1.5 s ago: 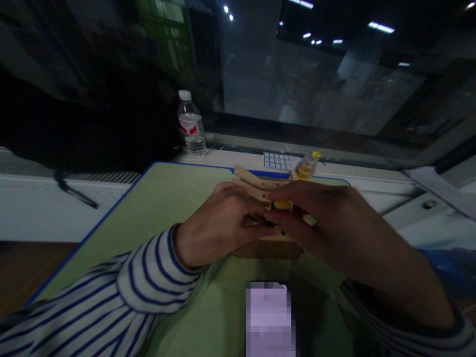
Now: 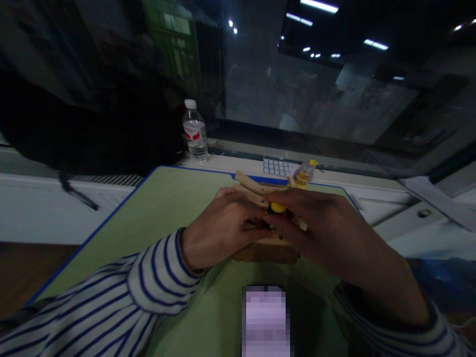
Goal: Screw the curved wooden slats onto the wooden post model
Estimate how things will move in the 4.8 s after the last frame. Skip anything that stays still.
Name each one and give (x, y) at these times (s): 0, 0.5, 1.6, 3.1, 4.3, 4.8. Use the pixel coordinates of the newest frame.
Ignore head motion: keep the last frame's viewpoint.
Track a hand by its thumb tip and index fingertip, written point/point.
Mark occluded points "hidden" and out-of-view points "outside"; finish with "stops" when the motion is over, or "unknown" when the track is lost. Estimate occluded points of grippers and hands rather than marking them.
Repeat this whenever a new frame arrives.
small yellow and black screwdriver: (276, 209) (274, 214) (276, 212) (278, 211) (275, 216) (281, 219)
left hand: (273, 233)/(270, 231) (271, 233)/(271, 230) (276, 229)/(269, 228) (277, 232)/(272, 230) (228, 237)/(232, 221) (231, 243)/(234, 223)
right hand: (272, 220)/(261, 203) (278, 218)/(262, 210) (275, 220)/(261, 199) (276, 221)/(262, 203) (287, 226)/(265, 203) (285, 227)/(278, 216)

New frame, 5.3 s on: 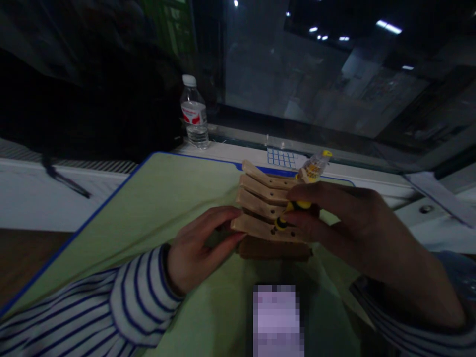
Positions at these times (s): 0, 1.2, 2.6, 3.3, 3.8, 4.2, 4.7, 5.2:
left hand: (241, 235)/(241, 215) (242, 233)/(242, 214) (285, 231)/(276, 214) (288, 220)/(278, 212) (288, 219)/(291, 215) (285, 219)/(294, 220) (284, 223)/(279, 220) (284, 222)/(277, 217)
right hand: (296, 219)/(285, 198) (293, 226)/(284, 207) (286, 210)/(292, 202) (300, 214)/(280, 201) (289, 210)/(283, 203) (285, 210)/(288, 201) (280, 210)/(284, 202) (299, 214)/(277, 192)

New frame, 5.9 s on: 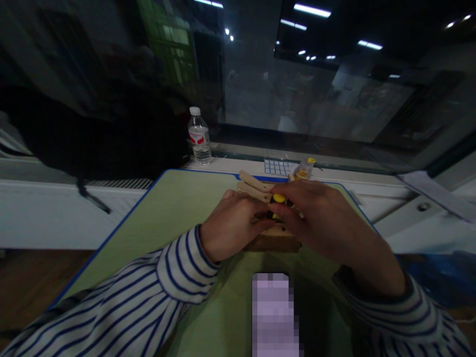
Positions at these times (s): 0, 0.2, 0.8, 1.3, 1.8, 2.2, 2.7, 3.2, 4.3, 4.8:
right hand: (274, 208)/(270, 200) (273, 206)/(277, 204) (276, 206)/(272, 191) (281, 205)/(269, 197) (279, 205)/(275, 197) (277, 204)/(274, 197) (285, 206)/(270, 204) (280, 205)/(278, 200) (280, 207)/(265, 196) (272, 206)/(273, 202)

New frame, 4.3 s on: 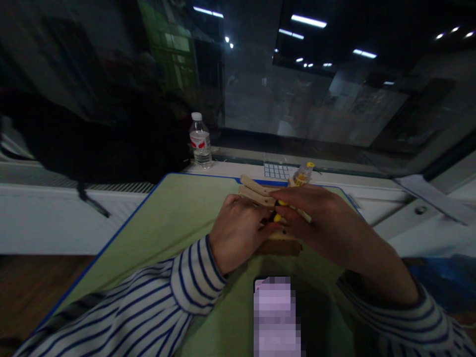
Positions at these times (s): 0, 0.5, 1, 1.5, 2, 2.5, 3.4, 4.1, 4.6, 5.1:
left hand: (277, 226)/(269, 226) (275, 225)/(274, 225) (274, 225)/(274, 227) (274, 224)/(270, 224) (278, 226)/(271, 226) (276, 226)/(278, 227) (279, 228)/(274, 229) (277, 229)/(278, 232) (280, 227)/(280, 226) (277, 226)/(274, 228)
right hand: (281, 211)/(266, 200) (273, 210)/(274, 206) (272, 209)/(275, 205) (286, 211)/(271, 207) (285, 210)/(274, 205) (280, 208)/(283, 208) (287, 212)/(270, 206) (283, 212)/(271, 200) (284, 209)/(275, 201) (283, 209)/(267, 202)

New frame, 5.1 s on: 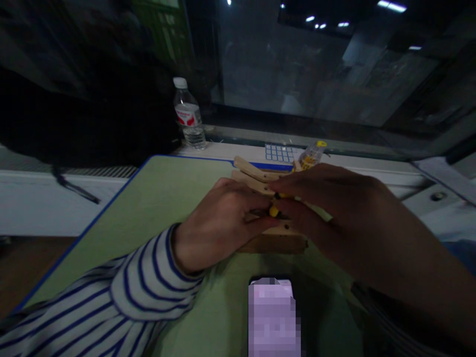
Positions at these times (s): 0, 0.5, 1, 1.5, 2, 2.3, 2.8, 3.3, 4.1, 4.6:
left hand: (278, 220)/(274, 221) (276, 220)/(283, 230) (275, 219)/(283, 233) (273, 219)/(283, 228) (283, 226)/(277, 222) (282, 222)/(276, 224) (284, 224)/(276, 222) (277, 220)/(281, 219) (281, 221)/(275, 218) (277, 221)/(279, 221)
right hand: (287, 203)/(266, 193) (281, 205)/(268, 191) (277, 204)/(279, 199) (278, 205)/(280, 199) (277, 201)/(282, 198) (275, 207)/(268, 190) (287, 205)/(273, 207) (282, 203)/(283, 202) (273, 204)/(276, 189) (286, 207)/(268, 207)

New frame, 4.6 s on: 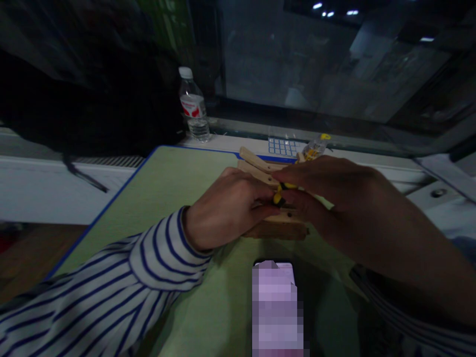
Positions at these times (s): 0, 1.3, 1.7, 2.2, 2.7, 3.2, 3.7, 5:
right hand: (291, 192)/(273, 193) (289, 196)/(270, 174) (296, 191)/(284, 193) (288, 190)/(285, 187) (288, 190)/(276, 172) (296, 190)/(287, 191) (290, 190)/(284, 183) (302, 197)/(284, 203)

